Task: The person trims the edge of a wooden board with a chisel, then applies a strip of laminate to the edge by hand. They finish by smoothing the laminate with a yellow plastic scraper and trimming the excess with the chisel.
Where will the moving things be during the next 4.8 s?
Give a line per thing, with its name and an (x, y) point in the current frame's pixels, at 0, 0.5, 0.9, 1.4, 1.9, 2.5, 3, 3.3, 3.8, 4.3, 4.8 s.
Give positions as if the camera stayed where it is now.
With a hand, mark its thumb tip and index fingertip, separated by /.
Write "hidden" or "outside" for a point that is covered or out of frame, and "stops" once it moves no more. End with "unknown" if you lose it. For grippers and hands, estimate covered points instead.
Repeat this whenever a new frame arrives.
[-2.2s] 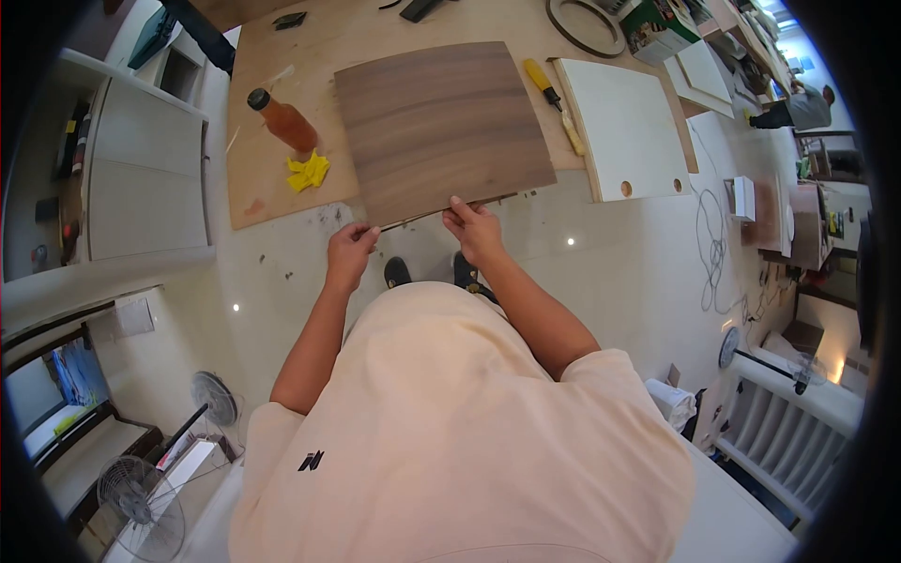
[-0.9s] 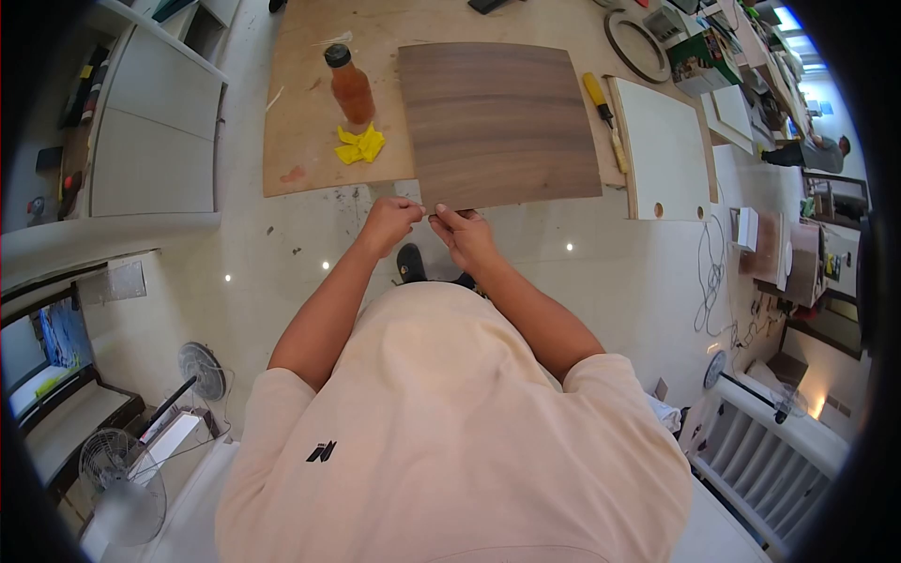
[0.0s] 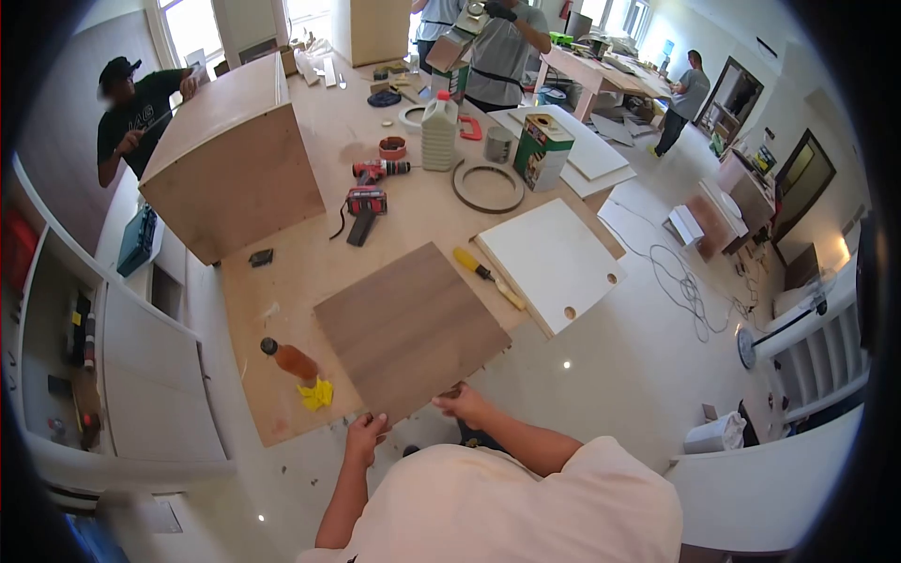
dark wood-grain board: (411, 332) (415, 324) (411, 324) (414, 324) (412, 328) (415, 329) (402, 273) (405, 289) (418, 309) (428, 311) (431, 313)
left hand: (383, 415)/(382, 417) (421, 410)/(406, 384) (410, 417)/(409, 392) (384, 434)/(389, 409) (371, 398)/(368, 403) (371, 399)/(364, 400) (369, 378)/(349, 361) (363, 379)/(348, 364) (363, 377)/(355, 363) (357, 366)/(346, 351) (345, 354)/(331, 337)
right hand: (434, 398)/(440, 391) (428, 408)/(412, 384) (488, 368)/(474, 353) (516, 347)/(495, 341) (471, 309)/(482, 307) (469, 299)/(486, 297) (502, 256)/(494, 255) (500, 262)/(493, 261) (508, 284)/(500, 280) (519, 278)/(510, 272) (562, 258)/(565, 250)

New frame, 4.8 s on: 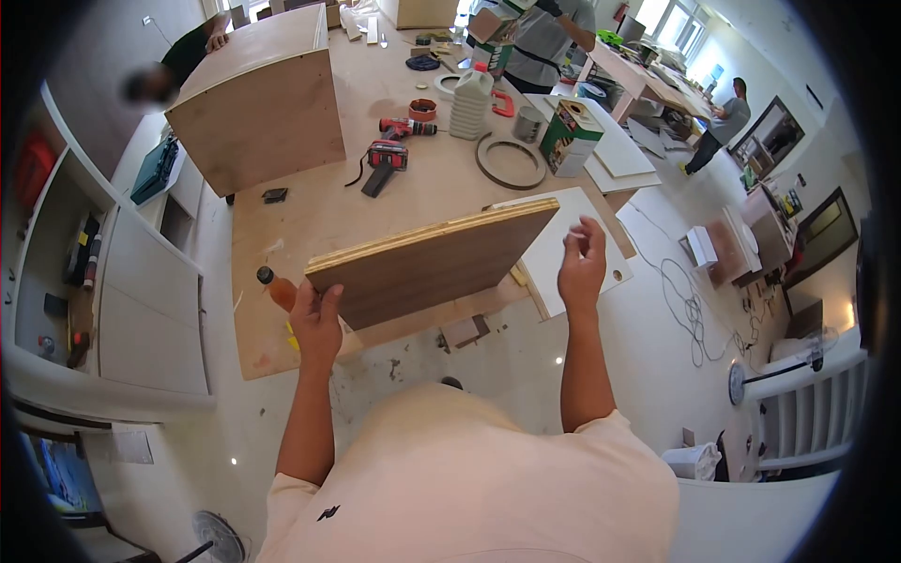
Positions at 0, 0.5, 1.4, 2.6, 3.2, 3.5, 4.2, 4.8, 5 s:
dark wood-grain board: (429, 263) (450, 259) (428, 269) (444, 266) (449, 261) (446, 259) (455, 258) (429, 261) (431, 258)
left hand: (336, 289)/(326, 270) (323, 282)/(323, 264) (338, 294)/(330, 281) (336, 295)/(331, 287) (338, 299)/(331, 290) (337, 297)/(330, 286) (332, 289)/(327, 273) stops
right hand: (569, 232)/(573, 226) (321, 346)/(320, 276) (506, 205)/(507, 207) (545, 209)/(543, 209) (558, 195)/(557, 202) (569, 201)/(582, 193) (324, 337)/(333, 266) (474, 256)/(496, 208) (560, 222)/(580, 200)

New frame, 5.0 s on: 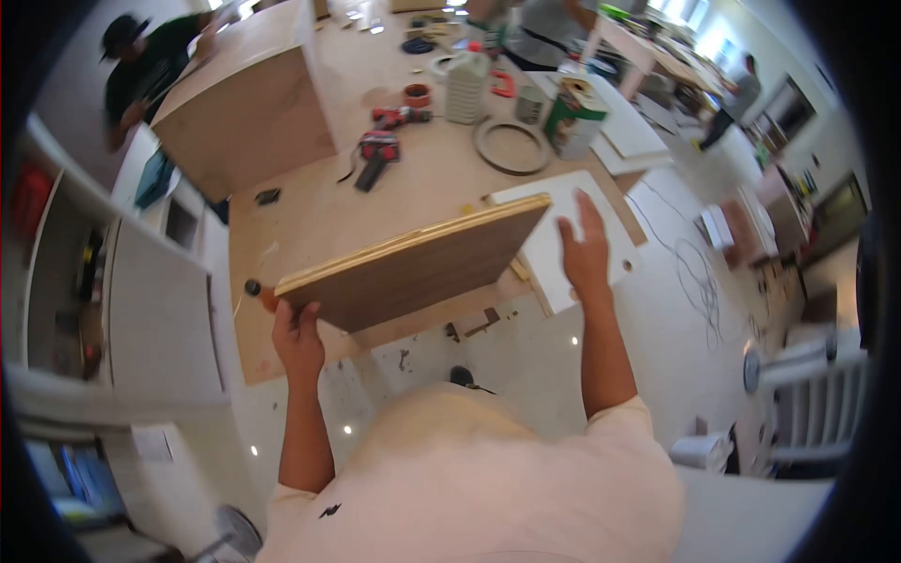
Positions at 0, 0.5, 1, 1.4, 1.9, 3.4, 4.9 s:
dark wood-grain board: (415, 265) (397, 280) (191, 475) (152, 490) (154, 453) (151, 442) (420, 278)
left hand: (312, 305)/(305, 294) (307, 336)/(293, 316) (182, 530)/(165, 521) (166, 530)/(163, 531) (160, 475)/(159, 481) (141, 457)/(137, 452) (338, 302)/(332, 284)
right hand: (556, 220)/(579, 194) (527, 231)/(519, 221) (233, 403)/(226, 396) (163, 398)/(173, 394) (35, 282)/(38, 274) unknown

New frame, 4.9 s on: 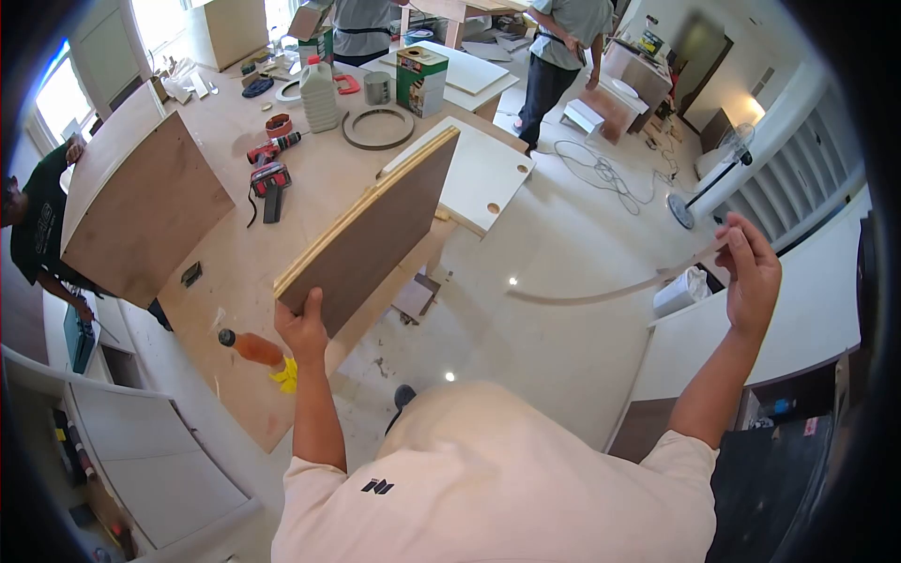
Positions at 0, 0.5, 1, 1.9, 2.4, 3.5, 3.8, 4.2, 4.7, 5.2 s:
dark wood-grain board: (372, 232) (377, 223) (433, 174) (443, 199) (443, 203) (439, 205) (436, 196) (436, 183) (431, 182) (427, 180)
wood-grain laminate edge strip: (626, 291) (472, 256) (428, 198) (403, 162) (418, 161) (407, 226) (405, 218) (394, 174) (388, 162) (389, 160)
left hand: (315, 287)/(301, 277) (291, 304)/(255, 281) (433, 227)/(393, 190) (404, 205)/(385, 184) (406, 184)/(387, 168) (399, 184)/(382, 168) (405, 188)/(389, 172) (402, 182)/(388, 160) (421, 153)/(411, 138) (412, 153)/(405, 139)
right hand: (735, 231)/(728, 216) (512, 120)/(493, 124) (446, 94)/(436, 104) (451, 94)/(446, 108) (499, 127)/(493, 135) (586, 111)/(560, 144) (449, 161)/(451, 129) (446, 145)/(435, 126) (447, 138)/(431, 127) (449, 135)/(433, 126)

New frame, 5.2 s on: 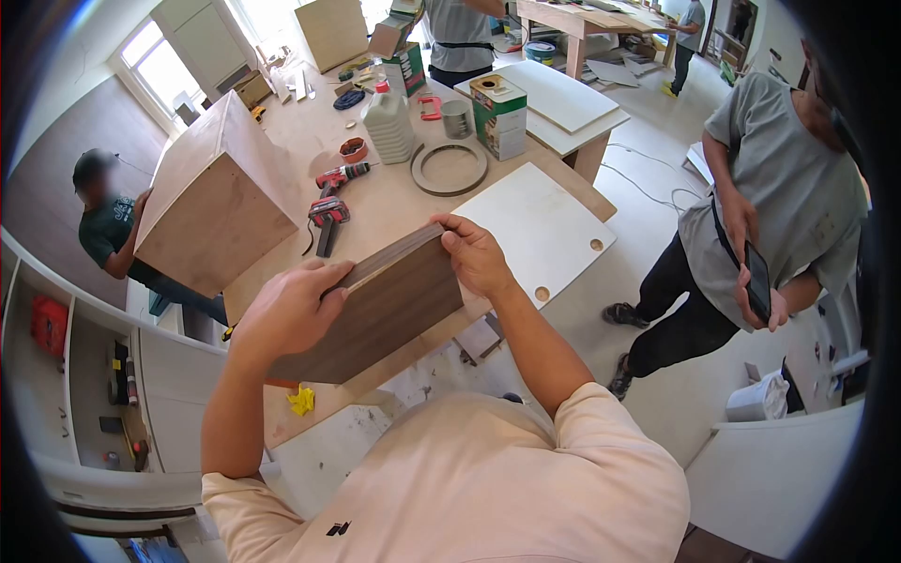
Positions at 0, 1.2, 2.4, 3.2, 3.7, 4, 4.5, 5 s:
dark wood-grain board: (377, 310) (372, 309) (357, 319) (350, 326) (328, 332) (311, 340) (296, 351) (289, 360)
wood-grain laminate edge strip: (338, 283) (339, 284) (326, 291) (330, 295) (313, 303) (299, 313) (286, 325) (281, 330)
left hand: (339, 295)/(348, 266) (340, 294)/(349, 270) (340, 296)/(348, 275) (341, 300)/(347, 277) (265, 345)/(259, 324) (251, 361)/(246, 342) (242, 373)/(237, 354) (239, 375)/(236, 356)
right hand: (445, 235)/(432, 219) (440, 235)/(430, 221) (423, 245)/(418, 231) (379, 281)/(368, 258) (356, 293)/(351, 274) (334, 303)/(333, 283) (309, 319)/(311, 299) (282, 344)/(274, 330)

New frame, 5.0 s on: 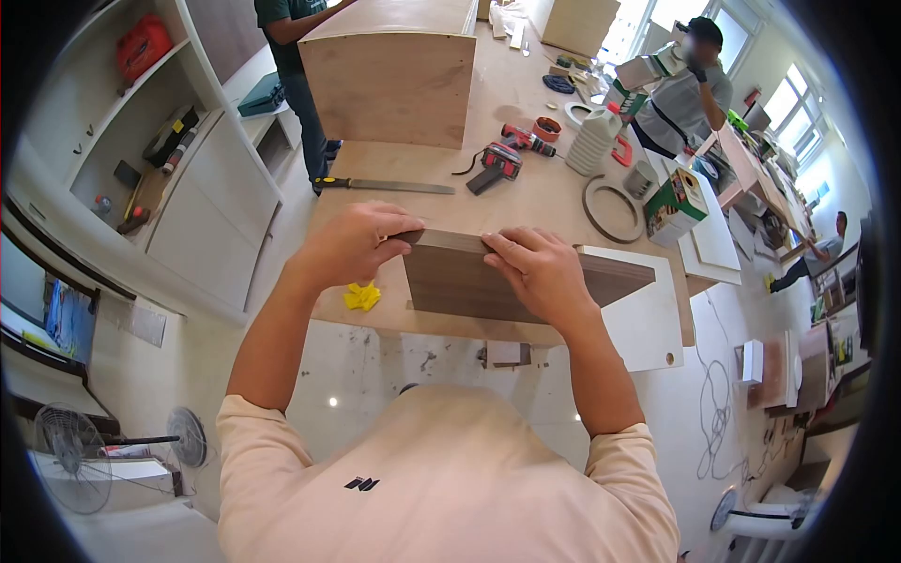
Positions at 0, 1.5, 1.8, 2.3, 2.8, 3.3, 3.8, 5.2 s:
dark wood-grain board: (486, 279) (504, 279) (515, 281) (561, 298) (563, 290) (587, 286) (546, 270) (512, 260)
wood-grain laminate edge strip: (504, 248) (512, 249) (522, 248) (568, 256) (559, 256) (581, 256) (545, 251) (515, 255)
yellow-handled chisel: hidden hidden hidden hidden hidden hidden (553, 258) (679, 315)
left hand: (405, 247)/(419, 227) (405, 243)/(407, 237) (448, 250)/(460, 239) (515, 261)/(517, 249) (523, 258)/(533, 246) (550, 268)/(579, 256) (445, 247)/(463, 208) (439, 269)/(454, 251)
right hand: (492, 259)/(493, 240) (512, 263)/(514, 247) (541, 267)/(543, 252) (644, 282)/(647, 274) (636, 280)/(637, 262) (597, 307)/(599, 304) (560, 280)/(562, 272) (675, 311)/(687, 308)

